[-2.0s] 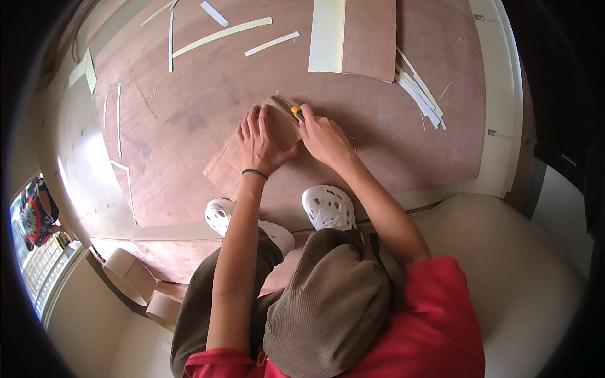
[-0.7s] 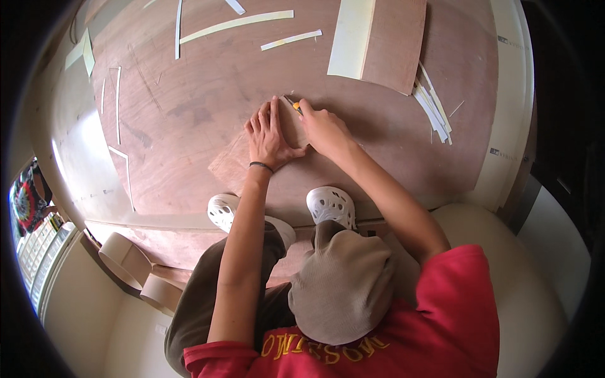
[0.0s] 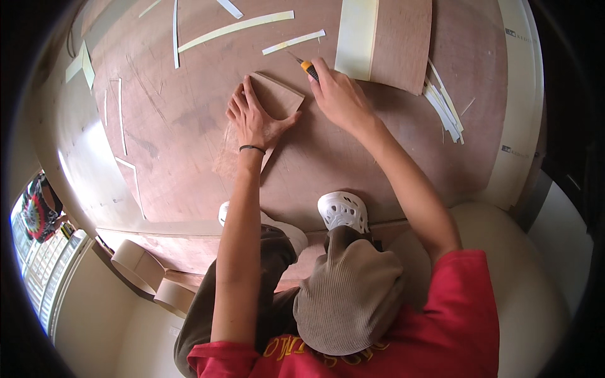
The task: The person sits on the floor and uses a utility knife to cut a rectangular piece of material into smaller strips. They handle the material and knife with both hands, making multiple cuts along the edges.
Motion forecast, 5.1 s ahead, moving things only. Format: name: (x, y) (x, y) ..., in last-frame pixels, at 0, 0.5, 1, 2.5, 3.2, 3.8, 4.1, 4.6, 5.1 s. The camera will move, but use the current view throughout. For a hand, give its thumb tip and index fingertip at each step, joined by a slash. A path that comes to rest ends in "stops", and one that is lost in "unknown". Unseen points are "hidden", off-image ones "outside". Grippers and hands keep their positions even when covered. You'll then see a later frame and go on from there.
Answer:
yellow and black utility knife: (308, 67) (282, 83) (277, 82) (280, 83) (278, 86) (329, 110) (302, 86) (279, 82) (296, 92)
small rectangular plywood board: (262, 118) (250, 139) (246, 140) (246, 142) (246, 145) (252, 138) stops
left hand: (298, 114)/(247, 78) (253, 87)/(249, 92) (254, 89)/(251, 93) (258, 91)/(254, 94) stops
right hand: (312, 83)/(318, 73) (291, 92)/(293, 80) (286, 91)/(288, 81) (286, 90)/(289, 80) (285, 90)/(289, 84) (336, 117)/(340, 113) (306, 93)/(312, 86) (283, 88)/(286, 79) (302, 101)/(305, 91)

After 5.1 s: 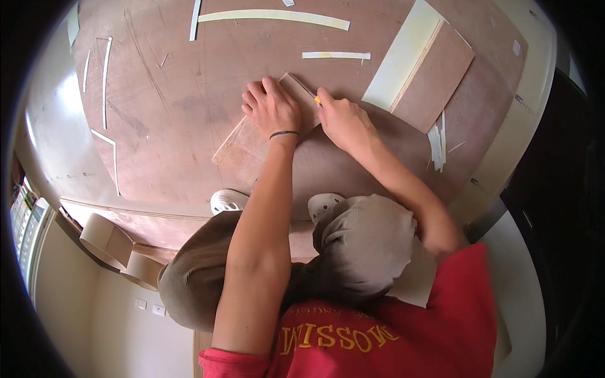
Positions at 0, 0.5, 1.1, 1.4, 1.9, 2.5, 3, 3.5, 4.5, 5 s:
yellow and black utility knife: (318, 100) (343, 130) (307, 86) (301, 86) (314, 99) (368, 145) (352, 129) (338, 153) (317, 227) (332, 191)
small rectangular plywood board: (257, 137) (259, 137) (255, 136) (255, 138) (255, 138) (258, 136) (272, 140) (248, 127) (254, 200) (254, 197)
left hand: (278, 88)/(273, 87) (276, 84)/(270, 84) (276, 86)/(269, 86) (276, 86)/(270, 87) (275, 85)/(270, 86) (282, 81)/(266, 75) (288, 131)/(246, 82) (222, 81)/(171, 108) (176, 148)/(226, 111) (161, 151)/(231, 88)
right hand: (322, 111)/(326, 100) (347, 137)/(352, 130) (312, 95)/(317, 86) (306, 96)/(312, 87) (318, 109)/(324, 100) (369, 153)/(374, 146) (342, 135)/(348, 125) (321, 152)/(319, 141) (284, 242)/(315, 224) (315, 194)/(315, 173)

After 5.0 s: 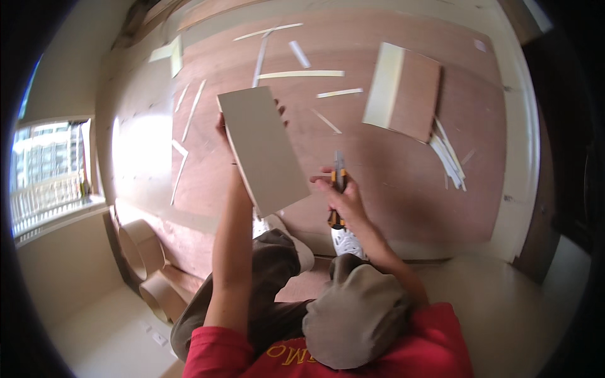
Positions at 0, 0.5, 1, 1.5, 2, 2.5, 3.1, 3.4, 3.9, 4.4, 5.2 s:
yellow and black utility knife: (337, 186) (399, 204) (414, 110) (437, 93) (517, 213) (500, 217) (440, 173) (369, 136) (322, 116) (386, 126) (365, 135)
small rectangular plywood board: (263, 148) (387, 116) (242, 131) (234, 175) (229, 176) stops
plywood board with overhanging cream laminate: (405, 92) (405, 92) (405, 92) (417, 84) (503, 175) (482, 179) (408, 157) (344, 140) (307, 133) (317, 135) (305, 132)
long cream laminate strip: (301, 73) (301, 73) (301, 73) (301, 73) (363, 91) (424, 120) stops
long white laminate strip: (260, 60) (260, 60) (260, 60) (260, 60) (341, 61) (405, 95) stops
short cream laminate strip: (339, 93) (339, 93) (339, 93) (339, 93) (331, 99) (405, 139) stops
left hand: (219, 115)/(264, 97) (410, 88)/(372, 61) (266, 115)/(247, 86) (243, 130)/(222, 115) (367, 109)/(360, 85) (338, 141)/(327, 120) (366, 141)/(375, 120) (289, 136)/(290, 129) (287, 145)/(286, 95) (285, 146)/(293, 100) (273, 127)/(302, 94)
right hand: (319, 181)/(323, 172) (390, 200)/(396, 198) (394, 118)/(423, 113) (407, 99)/(444, 98) (486, 200)/(523, 201) (465, 212)/(505, 204) (399, 190)/(446, 164) (347, 159)/(379, 132) (329, 142)/(319, 107) (374, 115)/(380, 115) (355, 134)/(360, 135)

